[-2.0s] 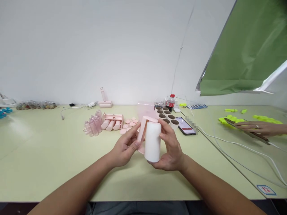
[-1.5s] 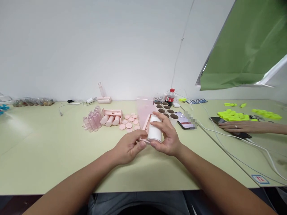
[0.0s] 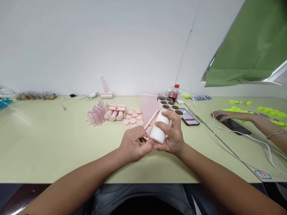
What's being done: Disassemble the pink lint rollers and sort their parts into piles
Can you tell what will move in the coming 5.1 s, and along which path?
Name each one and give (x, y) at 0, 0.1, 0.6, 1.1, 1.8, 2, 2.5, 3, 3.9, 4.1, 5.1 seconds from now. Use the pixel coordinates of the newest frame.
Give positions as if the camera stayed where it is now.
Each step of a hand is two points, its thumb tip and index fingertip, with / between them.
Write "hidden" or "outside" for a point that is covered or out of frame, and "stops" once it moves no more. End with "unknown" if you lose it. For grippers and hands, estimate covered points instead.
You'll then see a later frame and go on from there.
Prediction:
white lint roll: (159, 128) (161, 129) (162, 125) (155, 125) (154, 121) (157, 120) (159, 120) (154, 119) (145, 111) (151, 117) (153, 138)
pink roller frame: (151, 123) (153, 125) (152, 122) (148, 122) (154, 131) (158, 128) (151, 122) (144, 117) (135, 111) (139, 116) (148, 143)
left hand: (152, 140)/(146, 144) (154, 143)/(147, 146) (150, 142)/(147, 129) (150, 139)/(141, 118) (141, 123)/(147, 130) (143, 124)/(147, 127) (146, 132)/(148, 124) (143, 127)/(143, 119) (137, 119)/(135, 112) (142, 126)/(141, 118) (87, 111)/(87, 109)
right hand: (151, 148)/(154, 125) (152, 152)/(155, 126) (151, 143)/(156, 122) (155, 129)/(153, 122) (154, 141)/(156, 113) (156, 137)/(154, 120) (151, 128)/(151, 123) (168, 119)/(154, 109) (176, 113)/(162, 110) (163, 126)/(153, 116) (148, 143)/(143, 127)

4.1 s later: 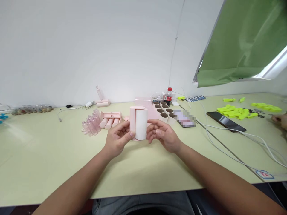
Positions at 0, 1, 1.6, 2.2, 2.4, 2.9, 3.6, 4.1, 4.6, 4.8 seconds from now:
white lint roll: (141, 124) (147, 145) (147, 144) (142, 141) (142, 141) (142, 141) hidden hidden hidden hidden
pink roller frame: (133, 122) (145, 150) (148, 150) (144, 149) stops
clear pink handle: hidden hidden (85, 129) (137, 140) (149, 150) (152, 144) (149, 142) (146, 145) (149, 146) (147, 144)
pink handle cap with ring: hidden hidden hidden hidden hidden (83, 131) (137, 136) (137, 143) (141, 145) (140, 142)
left hand: (135, 133)/(135, 124) (81, 121)/(81, 119) (83, 126)/(80, 127) (120, 130)/(118, 134) (133, 138)/(132, 144) (87, 131)/(84, 131) (139, 135)/(135, 138) (136, 144)/(134, 149) (137, 147)/(137, 150) (137, 144)/(135, 149)
right hand: (156, 131)/(147, 122) (144, 150)/(139, 133) (149, 147)/(143, 138) (144, 153)/(138, 131) (144, 157)/(138, 145) (146, 149)/(147, 147) (143, 148)/(141, 145) (144, 150)/(142, 146) (145, 150)/(144, 146) (143, 148)/(143, 144)

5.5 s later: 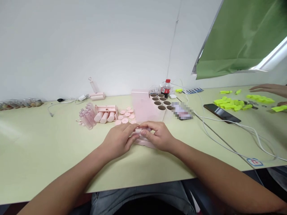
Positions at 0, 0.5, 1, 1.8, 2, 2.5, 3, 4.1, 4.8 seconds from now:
white lint roll: hidden (145, 137) (157, 119) (155, 124) (155, 124) (157, 124) (155, 124) (153, 128) (148, 117)
pink roller frame: (144, 143) (142, 143) (150, 122) (148, 125) (148, 126) (150, 125) (148, 126) (147, 129) (143, 129)
clear pink handle: (141, 135) (129, 126) (132, 128) (137, 128) (137, 128) (139, 128) (138, 128) (138, 130) (135, 131)
left hand: (136, 135)/(137, 127) (130, 130)/(130, 124) (130, 133)/(133, 122) (133, 134)/(138, 123) (132, 134)/(138, 124) (133, 134)/(139, 124) (133, 134)/(139, 124) (133, 136)/(139, 126) (132, 135)/(132, 132)
right hand: (141, 130)/(138, 128) (145, 145)/(140, 132) (153, 117)/(148, 113) (149, 121)/(148, 113) (149, 121)/(148, 112) (152, 120)/(148, 112) (149, 121)/(148, 114) (146, 125)/(147, 116) (144, 138)/(134, 126)

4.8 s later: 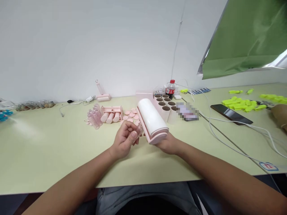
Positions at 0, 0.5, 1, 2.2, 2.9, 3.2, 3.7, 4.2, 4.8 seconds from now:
white lint roll: (152, 116) (180, 109) (150, 123) (153, 115) (153, 114) (154, 115) (151, 108) (140, 91) hidden
pink roller frame: (147, 128) (178, 118) (152, 131) (152, 123) (152, 122) (154, 122) (151, 115) (141, 98) (133, 87)
clear pink handle: (139, 131) (161, 130) (154, 139) (153, 129) (153, 128) (153, 128) (152, 131) (146, 113) (126, 83)
pink handle cap with ring: hidden (155, 139) (156, 148) (153, 141) (152, 140) (152, 141) (153, 149) (151, 130) (122, 81)
translucent pink roller cover: (144, 94) (144, 94) (144, 92) (155, 105) (156, 111) (156, 113) (152, 106) (140, 90) (134, 88)
left hand: (136, 134)/(137, 131) (135, 126)/(137, 126) (142, 97)/(143, 88) (149, 109)/(152, 97) (149, 117)/(153, 105) (150, 120)/(153, 108) (139, 118)/(144, 102) (133, 105)/(131, 87) (130, 87)/(130, 85)
right hand: (148, 137)/(138, 126) (157, 122)/(157, 127) (149, 140)/(151, 140) (142, 129)/(146, 132) (143, 128)/(148, 130) (142, 129)/(147, 129) (147, 131)/(143, 127) (147, 132)/(151, 139) (146, 147)/(142, 142)

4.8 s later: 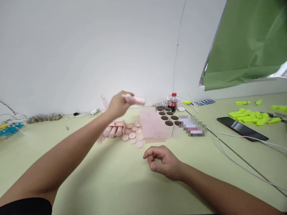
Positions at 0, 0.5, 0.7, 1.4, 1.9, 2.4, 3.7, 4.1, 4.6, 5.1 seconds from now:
pink roller frame: (136, 102) (121, 106) (119, 108) stops
clear pink handle: (129, 99) (118, 99) stops
pink handle cap with ring: (126, 96) (117, 92) (116, 95) stops
translucent pink roller cover: (137, 103) (121, 109) (119, 111) stops
white lint roll: (176, 130) (176, 130) (176, 130) (176, 130) (176, 130) (176, 130) (176, 130) (176, 130) (176, 130) (183, 130)
left hand: (133, 102)/(133, 99) (121, 102)/(118, 99) (120, 103)/(118, 100) (120, 103)/(116, 101) (122, 100)/(123, 102) (104, 112)/(104, 112) (126, 119)/(122, 122) (132, 113)/(131, 115) (170, 128)/(170, 126) (181, 124)/(179, 126)
right hand: (150, 168)/(145, 161) (144, 172)/(144, 170) (143, 174)/(143, 175) (142, 172)/(143, 175) (141, 170)/(144, 171) (140, 165)/(143, 166) (140, 166)/(142, 167) (140, 167)/(144, 168) (144, 166)/(142, 166) (146, 165)/(142, 163)

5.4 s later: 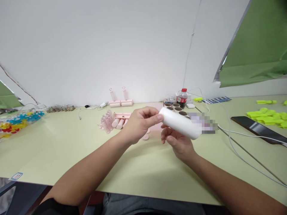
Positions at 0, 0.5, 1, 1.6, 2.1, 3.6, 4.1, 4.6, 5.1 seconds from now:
white lint roll: (180, 123) (174, 133) (156, 148) (157, 147) (160, 146) (165, 135) (161, 127) (159, 126) (156, 128)
pink round end cap: (146, 137) (147, 137) (144, 127) (151, 134) (157, 133) (169, 122) (174, 126) (173, 127) (171, 130)
pink round end cap: hidden hidden hidden hidden hidden (141, 122) (145, 128) (145, 126) (141, 125)
left hand: (166, 116)/(161, 120) (147, 142)/(146, 143) (143, 126)/(148, 123) (151, 137)/(152, 134) (147, 139)/(151, 130) (139, 123)/(141, 121) (144, 128)/(141, 134) (145, 129)/(142, 126) (142, 126)/(143, 126)
right hand: (165, 136)/(163, 123) (172, 135)/(166, 127) (151, 152)/(152, 147) (151, 150)/(152, 145) (155, 144)/(153, 139) (165, 126)/(169, 123) (169, 122)/(174, 128) (169, 123)/(172, 128) (172, 127)/(168, 127)

